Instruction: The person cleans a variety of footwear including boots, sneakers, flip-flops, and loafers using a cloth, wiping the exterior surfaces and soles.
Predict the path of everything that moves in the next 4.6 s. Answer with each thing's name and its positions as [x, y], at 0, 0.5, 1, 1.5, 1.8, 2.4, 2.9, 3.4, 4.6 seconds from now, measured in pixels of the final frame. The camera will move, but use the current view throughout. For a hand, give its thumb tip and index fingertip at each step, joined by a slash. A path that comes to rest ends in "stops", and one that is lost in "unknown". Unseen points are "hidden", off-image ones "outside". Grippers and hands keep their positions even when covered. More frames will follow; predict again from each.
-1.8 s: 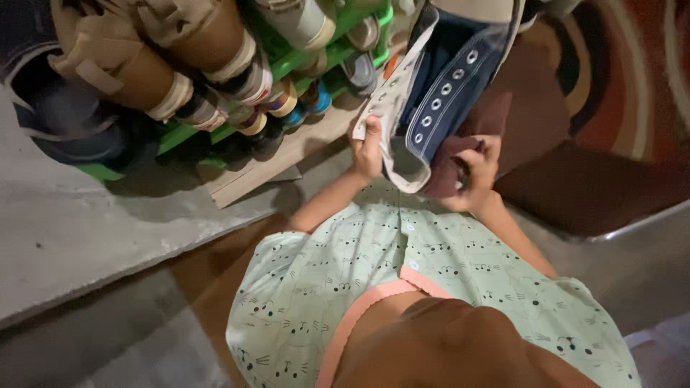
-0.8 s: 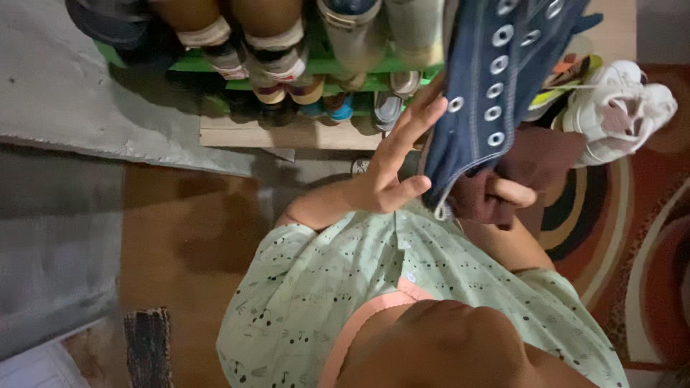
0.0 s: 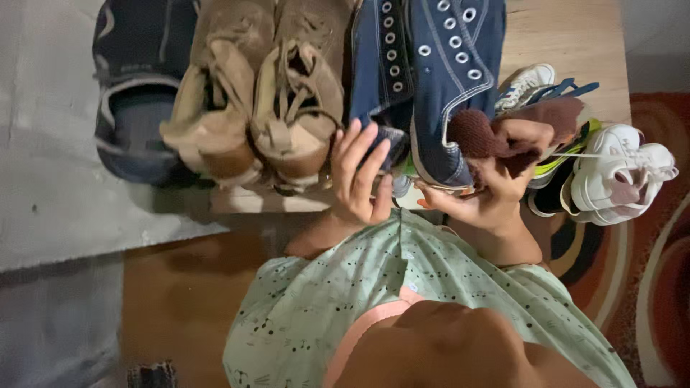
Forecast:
navy high-top sneaker: [455, 70] [445, 93] [474, 102] stops
maroon cloth: [509, 131] [496, 151] [578, 227] [570, 278] [556, 257] [527, 218] [474, 156] [489, 203] [496, 189]
orange-strapped flip-flop: hidden hidden [586, 129] [586, 129] [586, 129] [586, 129] [534, 113] [521, 118] [475, 174]
left hand: [384, 174]/[382, 142] [386, 216]/[379, 195] [413, 247]/[419, 240] [508, 255]/[523, 225] [504, 244]/[518, 212] [484, 205]/[494, 177] [438, 181]/[440, 147] [455, 188]/[450, 144] [437, 195]/[445, 196]
right hand: [425, 182]/[461, 144] [415, 214]/[457, 166] [535, 271]/[575, 264] [544, 269]/[563, 268] [541, 249]/[564, 241] [517, 210]/[539, 195] [472, 154]/[491, 136] [471, 196]/[473, 185] [459, 202]/[471, 198]

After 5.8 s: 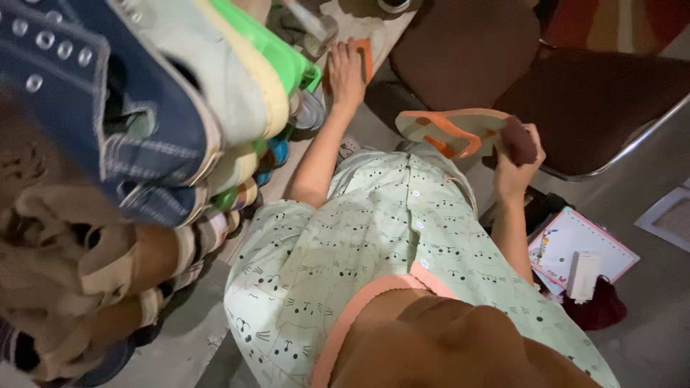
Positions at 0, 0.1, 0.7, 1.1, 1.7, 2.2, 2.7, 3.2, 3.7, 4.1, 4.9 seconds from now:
maroon cloth: [515, 142] [514, 142] [507, 126] [495, 150] [409, 205] [382, 210] [375, 174] [343, 154] [323, 144] [314, 146] [304, 134]
orange-strapped flip-flop: [455, 131] [452, 131] [434, 123] [422, 134] [339, 198] [326, 196] [325, 169] [292, 141] [277, 132] [269, 138] [261, 143]
orange-strapped flip-flop: [359, 56] [357, 59] [334, 118] [295, 237] [238, 264] [241, 253] [259, 209] [246, 177] hidden hidden hidden
left hand: [353, 65]/[352, 34] [354, 56]/[348, 29] [343, 102]/[333, 108] [342, 144]/[333, 147] [329, 174]/[303, 157] [322, 159]/[307, 147] [322, 160]/[304, 137] [321, 143]/[292, 123] [302, 145]/[273, 130] [302, 149]/[273, 133] [300, 155]/[273, 137]
right hand: [498, 135]/[505, 136] [497, 136]/[503, 137] [492, 124]/[514, 100] [490, 137]/[485, 150] [398, 194]/[400, 183] [375, 200]/[373, 185] [367, 167]/[363, 162] [337, 139]/[328, 141] [316, 120]/[310, 122] [303, 131]/[303, 122] [295, 117]/[296, 112]

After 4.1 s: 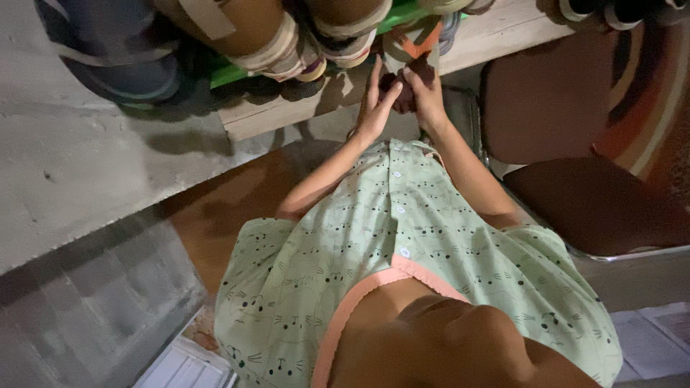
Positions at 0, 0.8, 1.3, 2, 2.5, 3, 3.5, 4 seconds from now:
maroon cloth: [403, 92] [408, 73] [418, 82] [478, 103] [571, 100] [537, 3] outside outside
left hand: [399, 83]/[379, 53] [390, 89]/[375, 57] [384, 92]/[371, 62] [424, 106]/[423, 87] [517, 85]/[518, 47] [476, 35]/outside [459, 21]/outside [445, 17]/outside
right hand: [407, 70]/[409, 64] [415, 50]/[415, 49] [425, 70]/[423, 72] [499, 88]/[496, 78] [576, 88]/[581, 73] [524, 11]/outside outside outside

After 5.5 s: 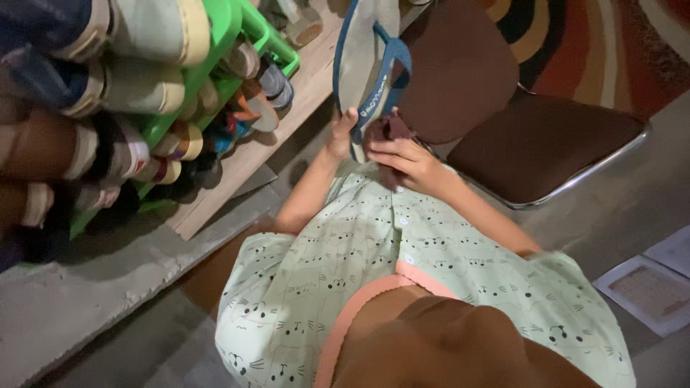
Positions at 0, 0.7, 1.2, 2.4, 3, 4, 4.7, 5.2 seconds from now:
maroon cloth: [388, 140] [486, 67] [397, 109] [370, 148] [417, 149] [443, 68] [347, 36] [325, 41]
blue-strapped flip-flop: [367, 65] [389, 122] [308, 119] [299, 140] [347, 161] [372, 10] outside outside
left hand: [349, 107]/[383, 99] [381, 170]/[380, 125] [278, 141]/[332, 120] [281, 164]/[287, 137] [262, 172]/[322, 166] [359, 68]/[335, 32] [331, 66]/[287, 34] [302, 70]/[265, 35]
right hand: [389, 167]/[378, 152] [482, 84]/[468, 55] [409, 127]/[401, 101] [380, 140]/[369, 131] [409, 132]/[403, 127] [423, 61]/[411, 38] [336, 22]/[340, 7] [315, 25]/[321, 4]

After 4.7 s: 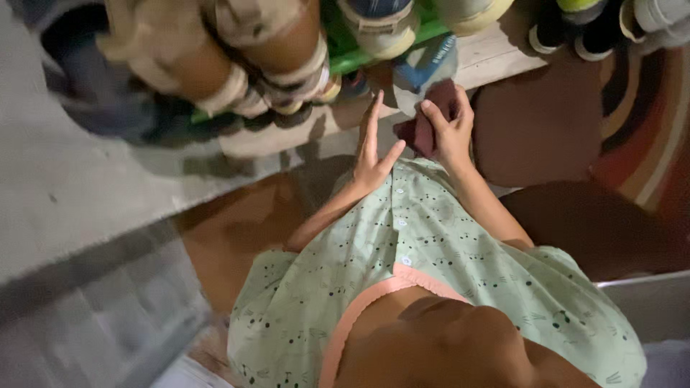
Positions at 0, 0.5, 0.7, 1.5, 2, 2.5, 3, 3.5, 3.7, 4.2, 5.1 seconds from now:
maroon cloth: [429, 119] [406, 110] [433, 112] [543, 70] [499, 24] [492, 38] [507, 19] [518, 6] [516, 7] [536, 5] [491, 87]
blue-strapped flip-flop: [426, 67] [403, 41] stops
mauve backless loafer: hidden hidden hidden outside outside outside outside outside outside outside [495, 14]
left hand: [403, 141]/[378, 96] [376, 135]/[360, 91] [400, 137]/[389, 95] [498, 85]/[488, 47] [467, 60]/[457, 37] [466, 54]/[462, 28] [458, 52]/[456, 34] [460, 51]/[456, 32] [460, 53]/[457, 32] [458, 54]/[452, 34] [444, 41]/[487, 56]
right hand: [425, 103]/[435, 91] [405, 94]/[418, 77] [431, 97]/[441, 78] [532, 62]/[545, 51] [494, 26]/[504, 10] [481, 50]/[513, 20] [500, 31]/[510, 11] [512, 7]/outside [507, 8]/outside [531, 8]/outside [475, 123]/[470, 99]

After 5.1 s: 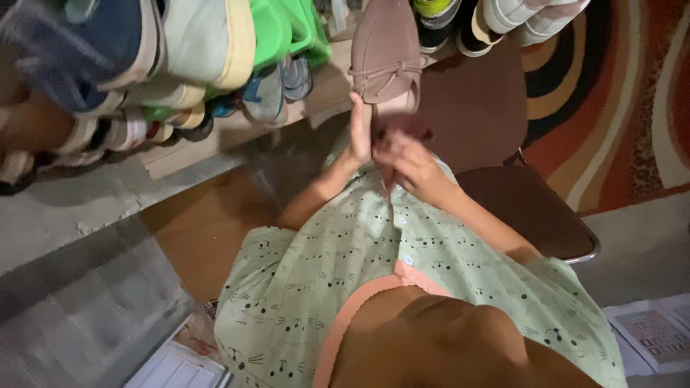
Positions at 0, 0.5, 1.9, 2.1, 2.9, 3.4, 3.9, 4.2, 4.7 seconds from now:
maroon cloth: [401, 135] [472, 81] [352, 171] [412, 95] [467, 94] [450, 141] [410, 104] [404, 85] [478, 141]
blue-strapped flip-flop: [265, 95] [265, 95] [265, 95] [265, 95] [350, 36] [416, 78] [407, 57] [370, 64] [370, 64]
mauve backless loafer: [386, 67] [404, 135] [279, 125] [309, 123] [349, 98] [342, 95] [346, 112] [337, 120] [402, 136]
left hand: [348, 89]/[398, 98] [388, 147]/[400, 122] [281, 135]/[313, 128] [297, 138]/[334, 130] [361, 154]/[355, 135] [344, 150]/[339, 125] [335, 165]/[326, 136] [315, 160]/[316, 136] [309, 105]/[349, 108]
right hand: [391, 171]/[379, 150] [460, 81]/[451, 64] [353, 181]/[350, 172] [401, 82]/[410, 77] [445, 92]/[455, 90] [461, 126]/[466, 132] [407, 91]/[416, 100] [386, 86]/[385, 91] [455, 137]/[455, 140]

